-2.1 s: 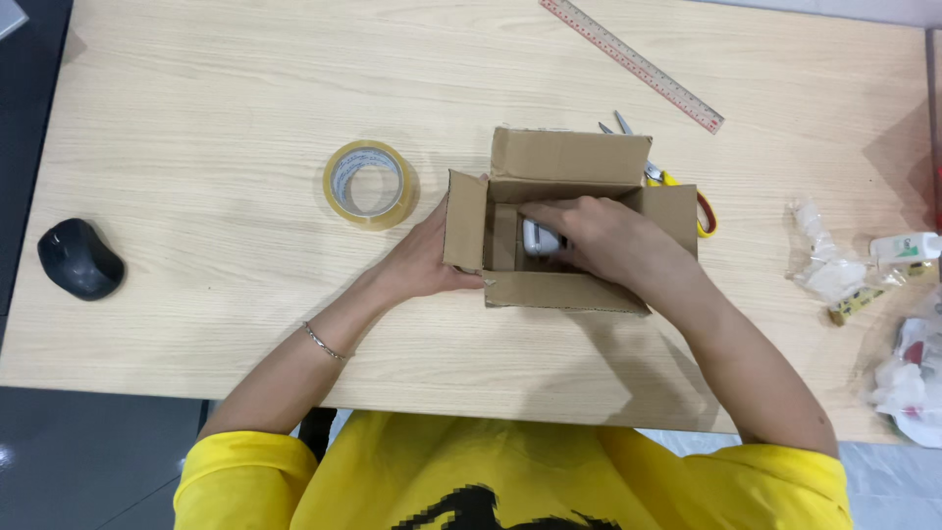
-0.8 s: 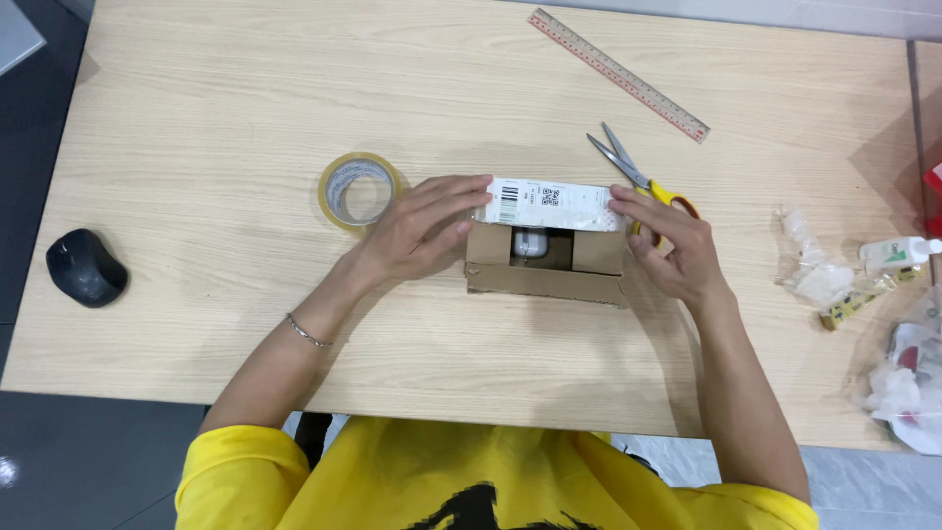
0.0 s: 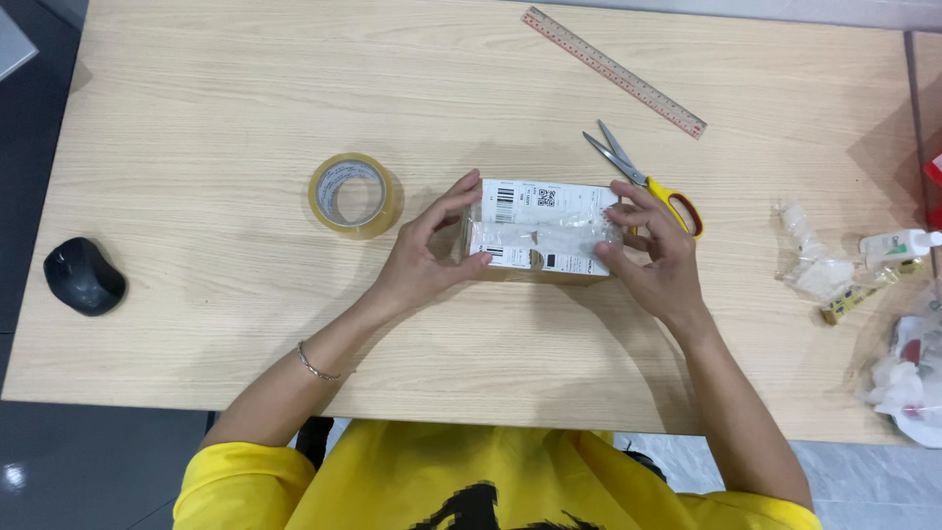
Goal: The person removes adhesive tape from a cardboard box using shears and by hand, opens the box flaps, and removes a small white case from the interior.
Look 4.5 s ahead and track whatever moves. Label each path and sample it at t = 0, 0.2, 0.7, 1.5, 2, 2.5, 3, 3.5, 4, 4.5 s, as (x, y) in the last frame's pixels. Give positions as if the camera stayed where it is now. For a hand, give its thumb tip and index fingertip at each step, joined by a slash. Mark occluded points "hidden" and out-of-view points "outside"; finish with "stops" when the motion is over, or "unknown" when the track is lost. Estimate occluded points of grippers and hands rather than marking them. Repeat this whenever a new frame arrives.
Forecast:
small cardboard box: (545, 231) (542, 233) (532, 231) (523, 222) (535, 220) (535, 219) (533, 221) (533, 218) (535, 229) (530, 226)
left hand: (492, 265)/(482, 192) (494, 260)/(482, 187) (447, 228)/(494, 237) (476, 212)/(492, 201) (503, 200)/(519, 188) (517, 187)/(525, 175) (517, 179)/(524, 167) (507, 235)/(518, 196) (518, 244)/(527, 248) (490, 220)/(500, 185)
right hand: (595, 248)/(609, 219) (595, 244)/(608, 216) (598, 247)/(580, 205) (552, 227)/(555, 171) (559, 201)/(556, 175) (564, 192)/(557, 168) (560, 177)/(557, 164) (542, 243)/(556, 200) (554, 245)/(552, 240) (577, 209)/(563, 188)

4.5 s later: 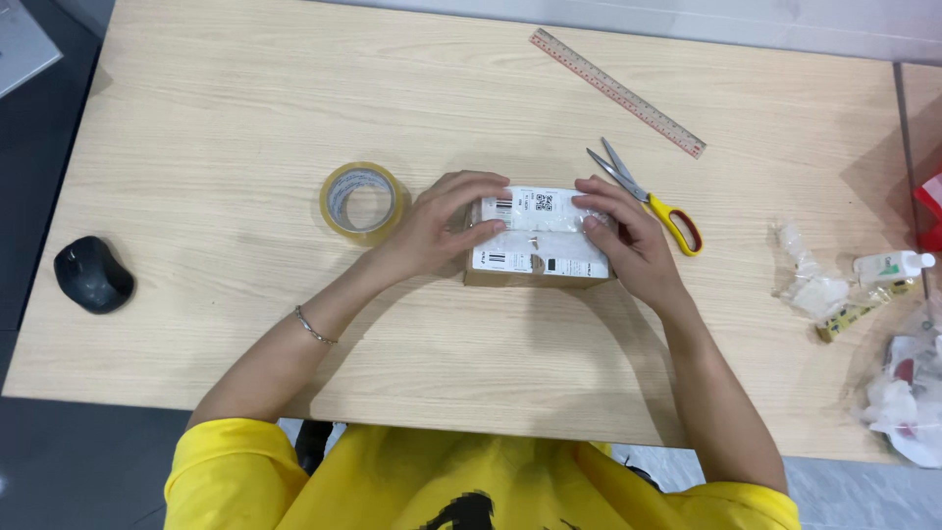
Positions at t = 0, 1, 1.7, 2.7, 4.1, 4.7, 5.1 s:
small cardboard box: (540, 236) (547, 212) stops
roll of clear packing tape: (364, 203) (537, 140) (528, 190) (530, 202) (544, 196) (535, 177) (490, 155)
left hand: (499, 229)/(510, 195) (577, 222)/(543, 193) (567, 256)/(536, 240) (546, 238)/(544, 245) (551, 236)/(560, 235) (541, 205)/(531, 200) (548, 224)/(504, 198)
right hand: (585, 221)/(572, 200) (606, 212)/(623, 176) (602, 226)/(617, 213) (599, 238)/(625, 222) (615, 229)/(639, 220) (628, 243)/(629, 248) (597, 257)/(714, 165)

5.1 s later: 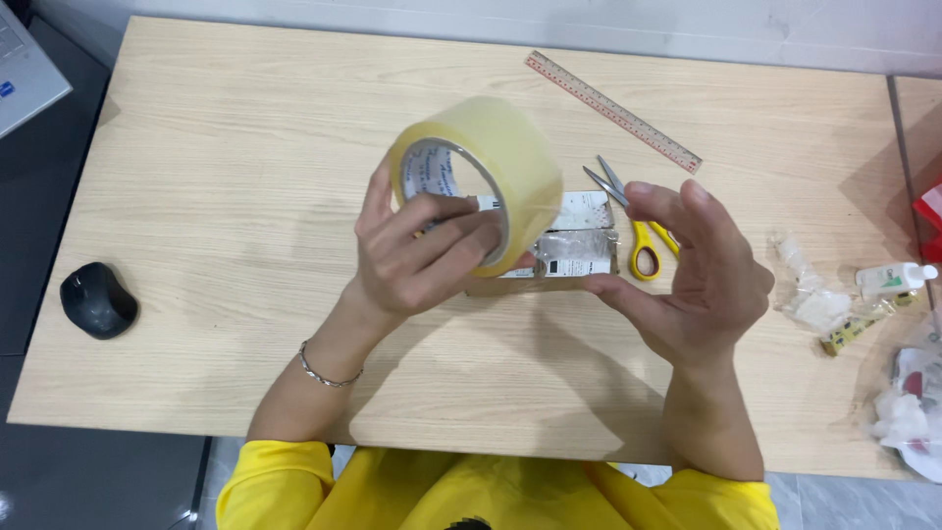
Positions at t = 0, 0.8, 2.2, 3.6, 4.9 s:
roll of clear packing tape: (475, 187) (521, 226) (483, 194) (461, 293) (395, 309)
left hand: (536, 252)/(492, 227) (558, 287)/(530, 265) (554, 238)/(484, 243) (475, 364)/(478, 320) (455, 365)/(414, 310)
right hand: (587, 281)/(696, 192) (626, 290)/(652, 244) (569, 225)/(614, 134) (548, 281)/(541, 195) (534, 405)/(537, 386)

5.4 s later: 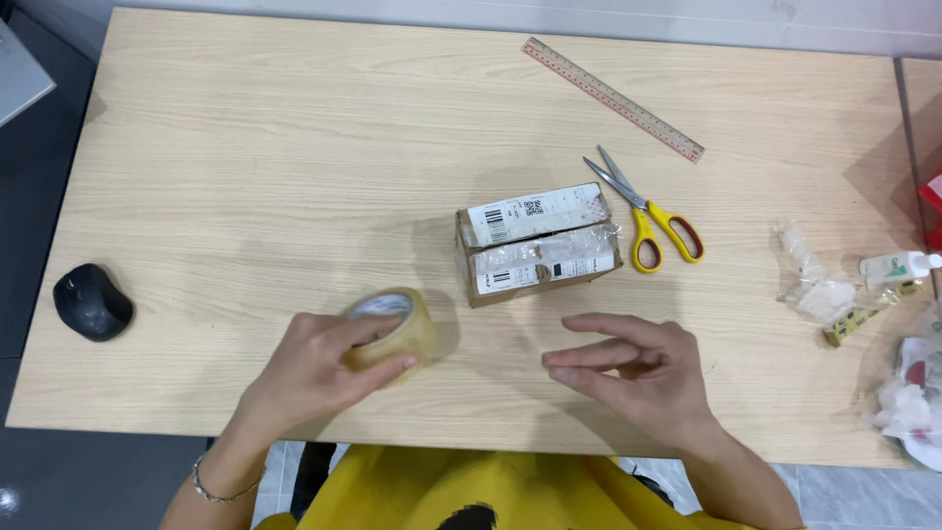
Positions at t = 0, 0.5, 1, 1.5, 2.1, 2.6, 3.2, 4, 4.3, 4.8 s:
small cardboard box: (539, 243) (539, 243) (539, 243) (539, 243) (539, 243) (521, 253) (522, 260) (507, 259) stops
roll of clear packing tape: (386, 331) (386, 308) (423, 260) (599, 204) (614, 180) (580, 187) (454, 229) (394, 256) (386, 258) (371, 272)
left hand: (408, 365)/(401, 319) (398, 312)/(405, 282) (465, 237)/(467, 253) (697, 164)/(629, 146) (737, 160)/(661, 147) (718, 166)/(625, 141) (574, 231)/(521, 212) (463, 241)/(459, 235) (437, 227)/(443, 220) (425, 261)/(418, 249)
right hand: (559, 378)/(566, 327) (590, 306)/(612, 243) (685, 219)/(689, 179) (617, 225)/(644, 230) (603, 219)/(610, 212) (608, 256)/(618, 169) (550, 265)/(558, 194) (480, 295)/(483, 191) (487, 298)/(489, 189) (488, 300)/(490, 196)

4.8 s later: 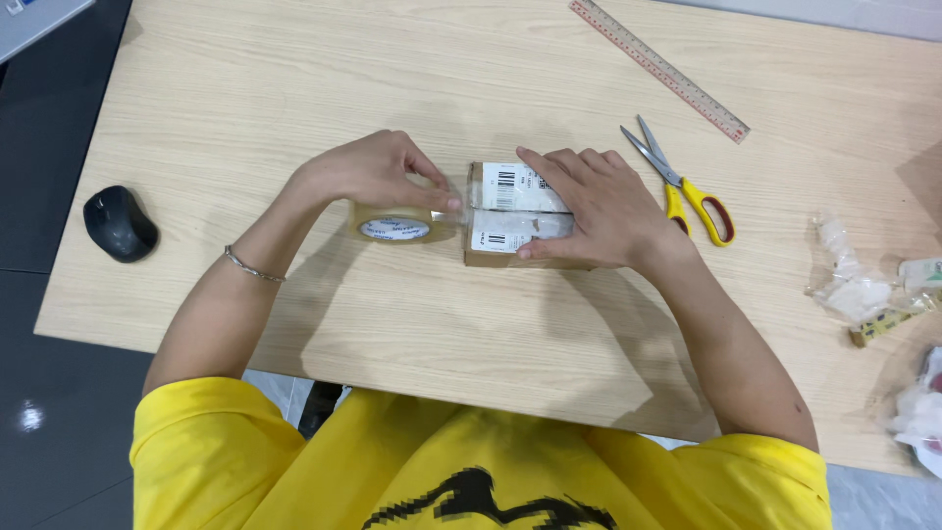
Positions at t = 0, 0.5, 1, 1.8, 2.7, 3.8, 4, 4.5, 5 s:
small cardboard box: (536, 215) (568, 202) (585, 191) (580, 202) (581, 200) (581, 200) (581, 200) (569, 218) (569, 217)
roll of clear packing tape: (397, 218) (430, 234) (447, 233) (451, 253) (452, 257) (448, 153) stops
yellow-handled scissors: (679, 183) (679, 183) (684, 189) (613, 410) (522, 292) (736, 262) (747, 265) stops
left hand: (453, 211)/(446, 201) (501, 213)/(471, 225) (520, 207)/(480, 221) (511, 198)/(505, 244) (497, 178)/(497, 236) (484, 140)/(461, 103) (482, 217)/(478, 219) (512, 196)/(482, 220) (537, 203)/(541, 185)
right hand: (513, 257)/(524, 154) (598, 170)/(573, 114) (692, 219)/(707, 208) (639, 463)/(615, 450) (535, 339)/(542, 330) (746, 296)/(758, 318) (730, 238)/(736, 217) (639, 195)/(651, 172) (606, 204)/(646, 127)

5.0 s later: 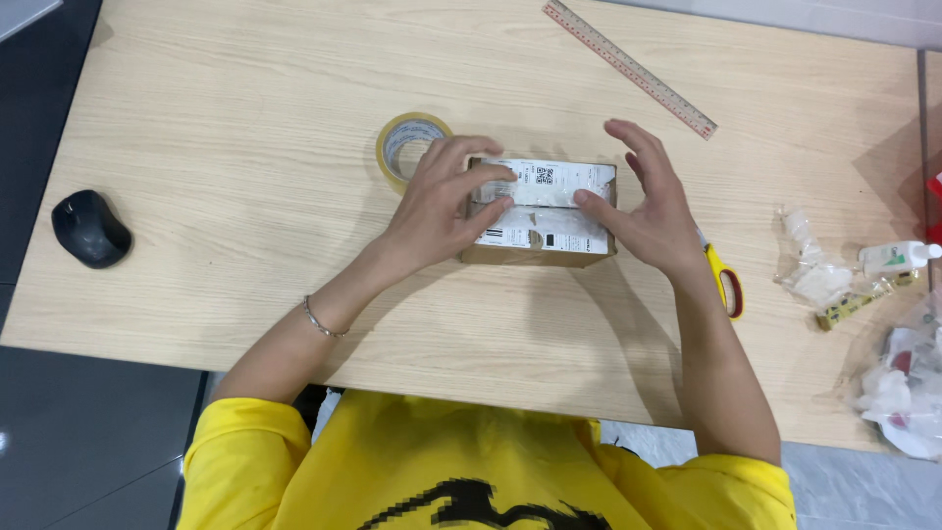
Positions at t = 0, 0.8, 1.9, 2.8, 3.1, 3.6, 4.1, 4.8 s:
small cardboard box: (539, 212) (544, 212) (552, 212) (554, 210) (553, 209) (556, 207) (553, 207) (588, 209)
left hand: (507, 198)/(511, 181) (451, 203)/(469, 215) (494, 257)/(471, 157) (518, 144)/(512, 103) (518, 156)/(536, 132) (505, 147)/(510, 112) (496, 268)/(481, 154) (563, 260)/(568, 100)
right hand: (574, 199)/(609, 124) (602, 213)/(591, 206) (624, 228)/(646, 172) (692, 111)/(653, 82) (616, 130)/(604, 116) (690, 121)/(624, 112) (588, 274)/(625, 156) (566, 297)/(601, 199)

